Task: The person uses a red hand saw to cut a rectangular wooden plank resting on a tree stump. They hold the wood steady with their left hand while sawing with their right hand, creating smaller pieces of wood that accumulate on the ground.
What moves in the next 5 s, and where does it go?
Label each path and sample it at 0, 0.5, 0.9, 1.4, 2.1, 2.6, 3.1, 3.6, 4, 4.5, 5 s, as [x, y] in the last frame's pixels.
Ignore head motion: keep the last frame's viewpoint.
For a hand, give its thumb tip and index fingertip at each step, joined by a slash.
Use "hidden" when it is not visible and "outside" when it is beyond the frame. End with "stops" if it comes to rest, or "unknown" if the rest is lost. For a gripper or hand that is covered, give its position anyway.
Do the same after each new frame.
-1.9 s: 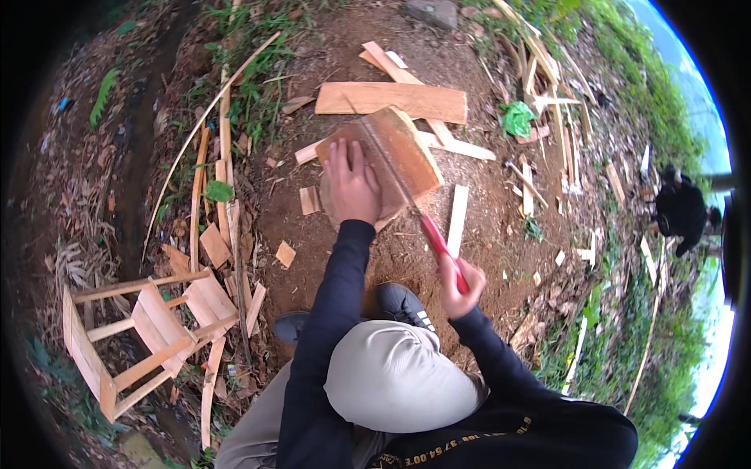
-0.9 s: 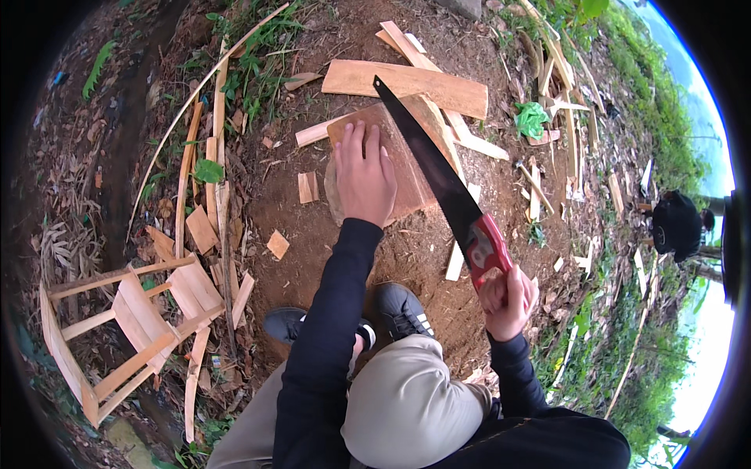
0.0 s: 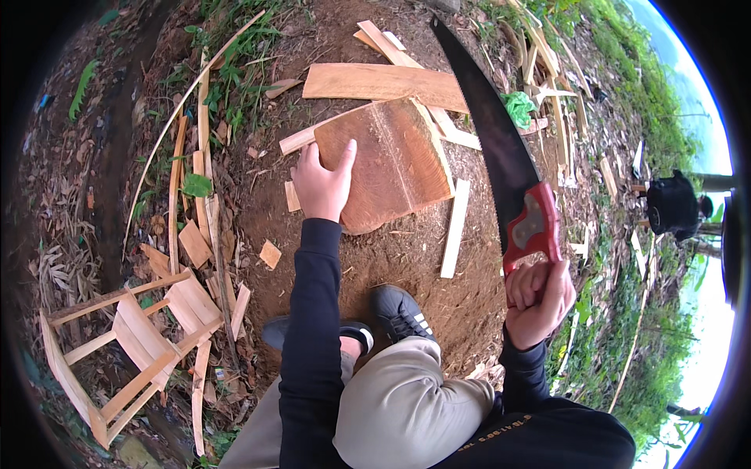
red-handled hand saw: [514, 174] [599, 187] [604, 197] [542, 195] [535, 181] [518, 189] [410, 191] [411, 193] [414, 206] [401, 187] [414, 215]
thick reddish-brown wooden plank: [384, 164] [431, 28] [390, 66] [269, 73] [229, 123] [362, 156] [369, 157] [369, 159] [367, 159] [369, 157] [363, 158]
left hand: [349, 143]/[317, 137] [419, 22]/[404, 15] [411, 114]/[436, 108] [189, 90]/[188, 90] [123, 222]/[130, 198] [316, 142]/[297, 146] [361, 162]/[331, 135] [359, 159]/[333, 131] [359, 160]/[332, 132] stops
right hand: [568, 262]/[542, 287] [622, 283]/[594, 303] [628, 290]/[600, 311] [586, 280]/[565, 306] [576, 269]/[557, 295] [539, 270]/[525, 281] [441, 260]/[451, 275] [439, 251]/[447, 269] [441, 261]/[446, 277] [434, 251]/[436, 262] [441, 267]/[437, 269]

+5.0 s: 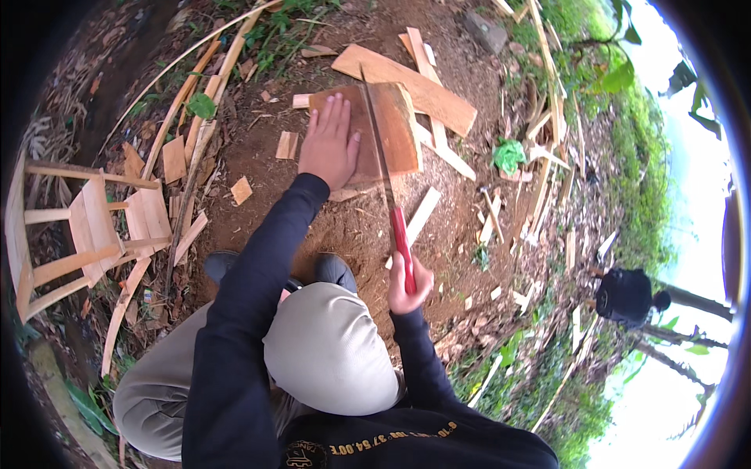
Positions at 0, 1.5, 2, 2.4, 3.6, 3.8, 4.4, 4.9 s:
red-handled hand saw: [390, 193] [386, 188] [387, 188] [387, 187] [392, 162] [394, 196] [393, 195] [399, 165]
left hand: [358, 133]/[348, 100] [340, 173]/[338, 120] [337, 174]/[338, 119] [335, 174]/[337, 120] [343, 180]/[346, 102] [338, 175]/[340, 99] [343, 180]/[344, 102] [347, 176]/[347, 99]
right hand: [397, 246]/[393, 248] [389, 247]/[389, 252] [388, 246]/[389, 255] [386, 247]/[386, 254] [398, 227]/[393, 233] [403, 252]/[399, 246] [404, 253]/[401, 247] [407, 236]/[401, 244]

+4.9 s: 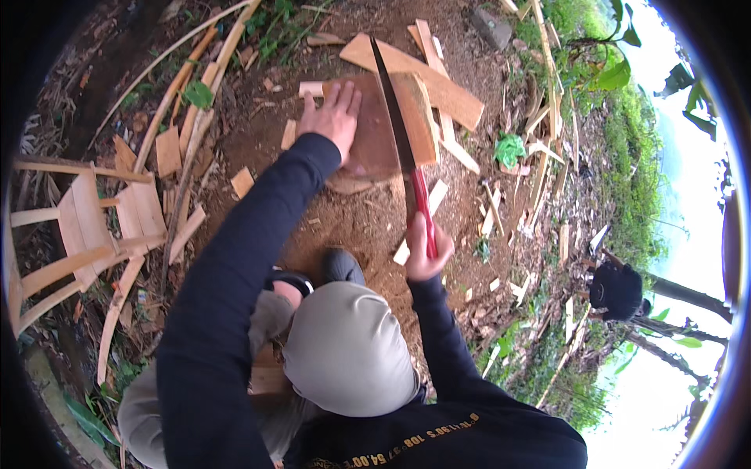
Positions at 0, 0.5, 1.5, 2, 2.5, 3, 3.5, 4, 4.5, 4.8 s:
red-handled hand saw: [408, 158] [412, 165] [415, 163] [422, 166] [439, 164] [429, 157] [417, 161] [414, 166] stops
left hand: [354, 169]/[355, 91] [354, 163]/[355, 88] [360, 164]/[358, 88] [358, 169]/[355, 91] [355, 171]/[355, 90] [354, 172]/[354, 92] [353, 169]/[355, 91] [351, 153]/[357, 92] [349, 158]/[354, 88] [364, 127]/[356, 90]
right hand: [418, 230]/[411, 238] [432, 226]/[422, 228] [433, 216]/[447, 191] [431, 234]/[445, 225] [487, 223]/[476, 221] [479, 246]/[463, 250] [418, 239]/[429, 252] [415, 236]/[415, 236] [411, 233]/[415, 243] [403, 255]/[431, 266]

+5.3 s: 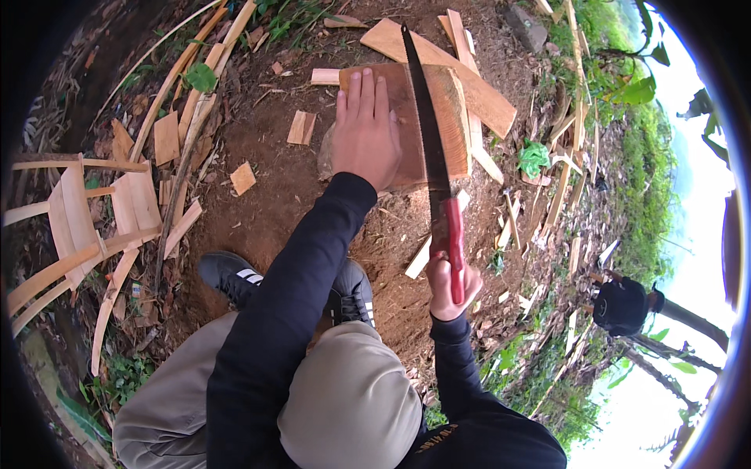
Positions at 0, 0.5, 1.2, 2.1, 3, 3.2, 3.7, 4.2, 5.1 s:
red-handled hand saw: [437, 174] [436, 178] [442, 162] [434, 192] [430, 156] [432, 156] [426, 175] [441, 167] [401, 155]
thick reddish-brown wooden plank: [402, 124] hidden hidden [403, 129] [399, 122] [403, 124] [395, 124] [410, 127] [388, 109]
right hand: [432, 261]/[433, 270] [435, 258]/[431, 266] [457, 243]/[445, 249] [429, 259]/[428, 262] [429, 241]/[429, 252] [430, 238]/[430, 250] [430, 256]/[429, 267] [429, 249]/[431, 267] [400, 248]/[417, 256]

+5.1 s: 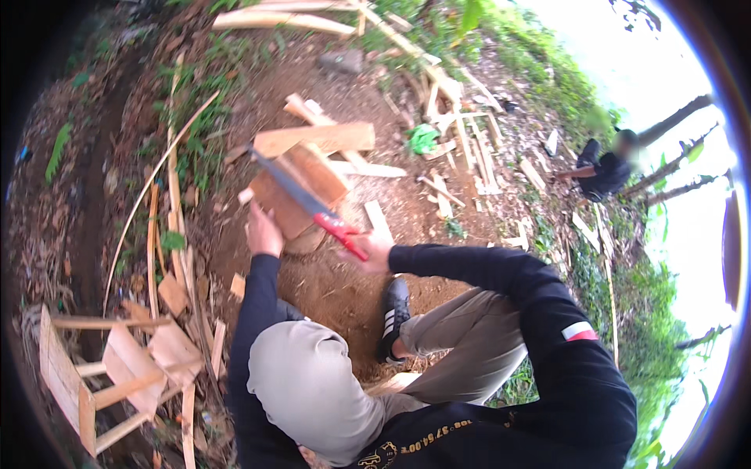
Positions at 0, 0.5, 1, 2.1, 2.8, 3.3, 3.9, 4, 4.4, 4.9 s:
red-handled hand saw: [312, 206] [313, 204] [337, 204] [335, 210] [329, 200] [323, 186] [319, 172] [320, 155] [313, 154] [333, 197]
thick reddish-brown wooden plank: [298, 188] [308, 176] [319, 184] hidden hidden [315, 191] [313, 192] [322, 191] [320, 191] [313, 192]
left hand: [278, 209]/[261, 197] [284, 182]/[264, 187] [286, 182]/[263, 177] unknown
right hand: [350, 257]/[366, 255] [351, 259]/[364, 264] [343, 254]/[349, 262] [348, 258]/[356, 269] [349, 252]/[351, 260] [344, 235]/[348, 244] [341, 208]/[344, 207] [335, 196]/[345, 205] [332, 196]/[337, 206] [348, 238]/[355, 250]

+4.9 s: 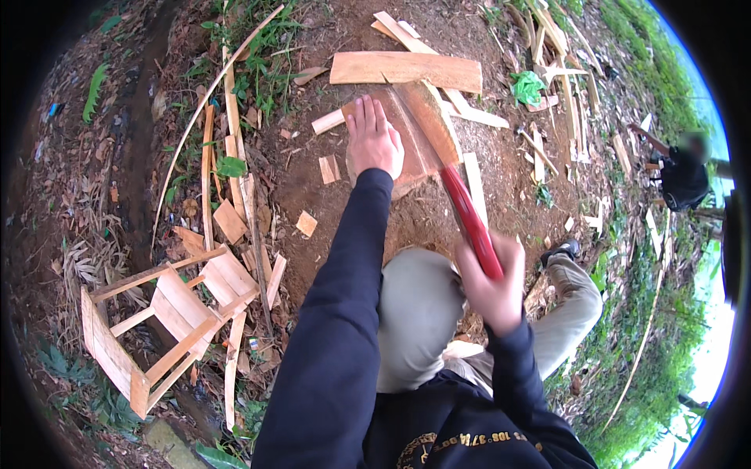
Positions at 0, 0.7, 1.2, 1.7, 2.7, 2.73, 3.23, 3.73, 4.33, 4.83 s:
red-handled hand saw: [444, 171] [435, 131] [470, 137] [491, 139] [587, 210] [587, 213] [589, 213] [579, 202] [549, 192] [443, 143]
thick reddish-brown wooden plank: [402, 135] [418, 138] [435, 158] [431, 152] [419, 84] [420, 86] [398, 72] [399, 115] [402, 120] [414, 128]
left hand: [390, 127]/[376, 99] [412, 136]/[410, 109] [439, 152]/[436, 110] [432, 133]/[413, 100] [413, 57]/[382, 45] [415, 66]/[384, 50] [362, 78]/[366, 47] [378, 102]/[361, 68] [384, 103]/[341, 87] [410, 124]/[386, 93]
right hand: [454, 230]/[459, 244] [448, 179]/[451, 190] [456, 189]/[463, 214] [483, 198]/[482, 211] [559, 266]/[557, 274] [559, 267]/[557, 275] [564, 267]/[557, 274] [559, 264]/[546, 274] [537, 251]/[537, 261] [454, 200]/[455, 207]

